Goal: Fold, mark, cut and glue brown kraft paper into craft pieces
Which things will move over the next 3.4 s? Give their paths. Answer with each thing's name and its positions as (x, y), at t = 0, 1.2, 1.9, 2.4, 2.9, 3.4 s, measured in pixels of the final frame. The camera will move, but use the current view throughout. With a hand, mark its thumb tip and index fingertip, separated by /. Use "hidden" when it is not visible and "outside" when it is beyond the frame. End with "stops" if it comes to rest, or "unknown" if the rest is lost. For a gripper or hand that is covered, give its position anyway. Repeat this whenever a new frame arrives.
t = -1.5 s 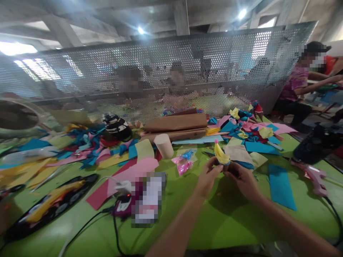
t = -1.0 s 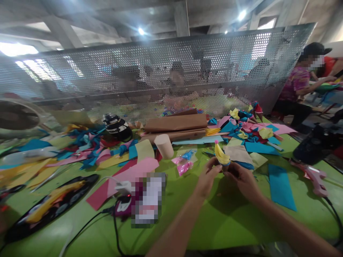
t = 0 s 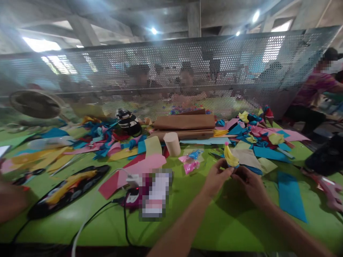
yellow paper flower cone: (230, 158) (230, 157) (229, 155) (232, 159) (237, 157) (266, 128)
left hand: (236, 169)/(234, 164) (235, 168)/(234, 164) (237, 171)/(233, 166) (236, 172)/(235, 166) (236, 172)/(232, 163) (226, 162)/(225, 160)
right hand: (233, 175)/(232, 173) (232, 175)/(231, 174) (232, 175)/(230, 171) (234, 174)/(233, 171) (236, 172)/(236, 169) (258, 143)/(258, 144)

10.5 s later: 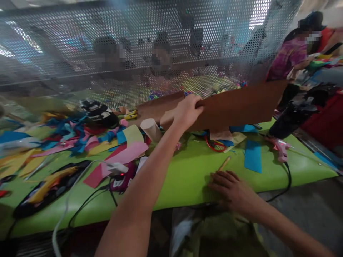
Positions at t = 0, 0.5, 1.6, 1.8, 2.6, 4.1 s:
large creased brown kraft paper sheet: (230, 109) (226, 82) (224, 75) (224, 72) (227, 85) (225, 109)
yellow pencil: (223, 165) (240, 151) stops
left hand: (202, 108)/(201, 107) (188, 89)/(186, 92) (185, 88)/(182, 92) (185, 84)/(182, 86) (189, 92)/(185, 96) (183, 110)/(184, 111)
right hand: (220, 197)/(210, 184) (216, 161)/(210, 151) (196, 147)/(190, 142) (212, 139)/(206, 134) (188, 172)/(183, 154) (196, 193)/(186, 177)

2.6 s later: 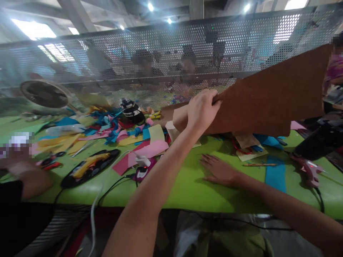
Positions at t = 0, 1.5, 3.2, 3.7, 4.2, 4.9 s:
large creased brown kraft paper sheet: (260, 99) (256, 121) (242, 145) (235, 156) (238, 170) (223, 162)
left hand: (219, 101)/(216, 104) (213, 117)/(214, 117) (217, 158)/(224, 150) (223, 182)/(230, 169) (222, 255)/(233, 213) (203, 187)/(206, 172)
right hand: (204, 176)/(200, 158) (213, 199)/(205, 181) (282, 166)/(277, 160) (304, 206)/(299, 178) (305, 207)/(295, 201) (289, 190)/(271, 176)

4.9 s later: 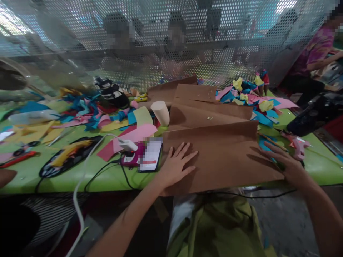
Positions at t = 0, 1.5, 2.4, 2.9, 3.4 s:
left hand: (194, 167)/(197, 153) (211, 181)/(217, 169) (229, 182)/(231, 168) (224, 180)/(226, 171) (173, 160)/(173, 158)
right hand: (276, 165)/(261, 153) (270, 174)/(258, 168) (268, 181)/(254, 172) (270, 172)/(261, 171) (264, 159)/(264, 159)

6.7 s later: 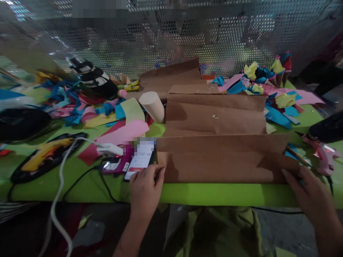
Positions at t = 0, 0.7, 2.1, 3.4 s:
left hand: (163, 169)/(162, 171) (163, 172)/(159, 158) (167, 178)/(170, 155) (162, 172)/(162, 172)
right hand: (283, 172)/(292, 179) (280, 171)/(283, 155) (289, 181)/(302, 160) (289, 185)/(283, 180)

